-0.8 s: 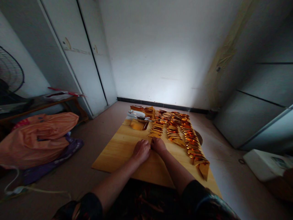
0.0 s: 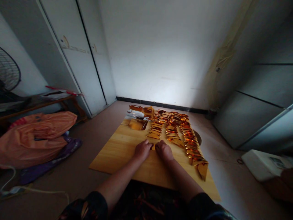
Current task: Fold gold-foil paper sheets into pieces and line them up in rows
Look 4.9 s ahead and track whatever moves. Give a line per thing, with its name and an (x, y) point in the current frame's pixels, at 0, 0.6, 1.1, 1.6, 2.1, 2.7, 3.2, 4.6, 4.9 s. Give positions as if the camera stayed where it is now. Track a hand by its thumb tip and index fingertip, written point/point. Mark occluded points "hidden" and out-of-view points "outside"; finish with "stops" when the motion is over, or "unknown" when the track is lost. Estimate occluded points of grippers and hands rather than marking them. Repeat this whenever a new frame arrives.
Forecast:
left hand: (150, 147)/(153, 147) (152, 147)/(154, 146) (153, 150)/(154, 147) (153, 150)/(154, 148) (150, 149)/(149, 151) (150, 145)/(152, 146) (155, 145)/(157, 145) (157, 146)/(158, 143) (157, 145)/(157, 141)
right hand: (157, 146)/(156, 148) (158, 148)/(156, 149) (160, 149)/(158, 150) (159, 150)/(159, 151) (158, 148)/(159, 151) (161, 147)/(160, 150) (161, 147)/(161, 150) (163, 148)/(163, 147) (164, 146)/(164, 146)

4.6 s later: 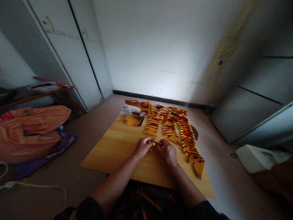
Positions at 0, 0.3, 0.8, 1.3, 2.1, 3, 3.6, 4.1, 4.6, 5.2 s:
folded gold-foil paper piece: (155, 144) (156, 143) (155, 143) (157, 142) (178, 122) (177, 120) (176, 119) (176, 119) (176, 118) hidden
right hand: (159, 144)/(159, 144) (160, 143)/(160, 143) (162, 142)/(161, 144) (164, 141)/(164, 144) (179, 122)/(178, 125) (177, 121)/(178, 122) (175, 121)/(176, 121) (175, 121)/(175, 121) (175, 121)/(175, 120) (175, 121)/(176, 119)

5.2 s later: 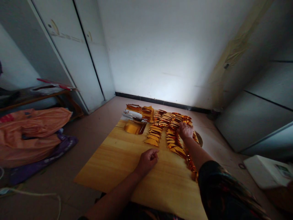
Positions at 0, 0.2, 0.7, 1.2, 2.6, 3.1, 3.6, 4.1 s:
gold-foil sheet with white back: hidden hidden (132, 128) (139, 128) (158, 165) (157, 173) (157, 170) (157, 171)
left hand: (157, 159)/(159, 153) (157, 158)/(159, 153) (143, 140)/(144, 136) (136, 130)/(138, 131) (146, 163)/(146, 157) (147, 172)/(151, 168) (150, 172)/(152, 166) (141, 179)/(153, 172)
right hand: (180, 128)/(180, 126) (179, 128)/(180, 126) (175, 127)/(176, 125) (154, 163)/(153, 166) (162, 162)/(164, 143) (163, 158)/(158, 140) (155, 196)/(155, 179) (156, 192)/(155, 180)

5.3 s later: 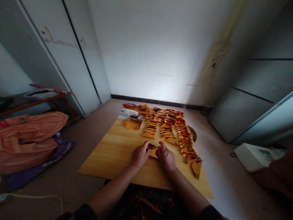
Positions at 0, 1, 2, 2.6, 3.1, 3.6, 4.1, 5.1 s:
left hand: (149, 150)/(150, 142) (149, 152)/(149, 153) (149, 153)/(150, 152) (147, 155)/(150, 149) (148, 154)/(150, 150) stops
right hand: (159, 150)/(158, 143) (159, 150)/(159, 150) (160, 151)/(159, 152) (160, 151)/(159, 151) (159, 152)/(159, 151) (160, 150)/(159, 150) (160, 152)/(158, 151) (157, 156)/(155, 158)

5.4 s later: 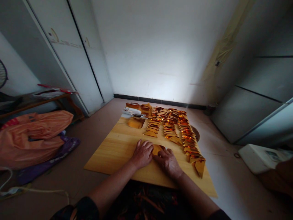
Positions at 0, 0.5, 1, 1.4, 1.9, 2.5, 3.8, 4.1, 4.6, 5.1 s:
left hand: (152, 153)/(155, 149) (151, 154)/(156, 148) (153, 155)/(155, 148) (149, 151)/(155, 149) (154, 158)/(153, 150) (155, 160)/(152, 153) (153, 158)/(153, 148) (151, 159)/(152, 153) (149, 153)/(152, 154) (148, 152)/(151, 154)
right hand: (157, 159)/(154, 158) (163, 160)/(161, 163) (165, 162)/(165, 166) (165, 162)/(166, 166) (165, 155)/(163, 150) (162, 158)/(163, 156) (160, 156)/(159, 156) stops

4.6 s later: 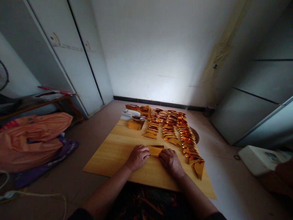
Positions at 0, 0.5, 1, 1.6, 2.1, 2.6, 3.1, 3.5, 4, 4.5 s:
left hand: (148, 155)/(151, 156) (148, 154)/(151, 155) (148, 154)/(150, 156) (148, 146)/(148, 149) (148, 147)/(148, 147) (148, 147)/(148, 147) (149, 146)/(148, 147) (148, 147)/(148, 145) (150, 146)/(151, 148) (152, 148)/(151, 146)
right hand: (160, 157)/(158, 156) (161, 156)/(158, 156) (161, 156)/(158, 155) (162, 146)/(162, 148) (162, 146)/(162, 148) (162, 146)/(162, 148) (162, 146)/(162, 148) (162, 146)/(162, 146) (161, 149)/(160, 151) (156, 149)/(160, 150)

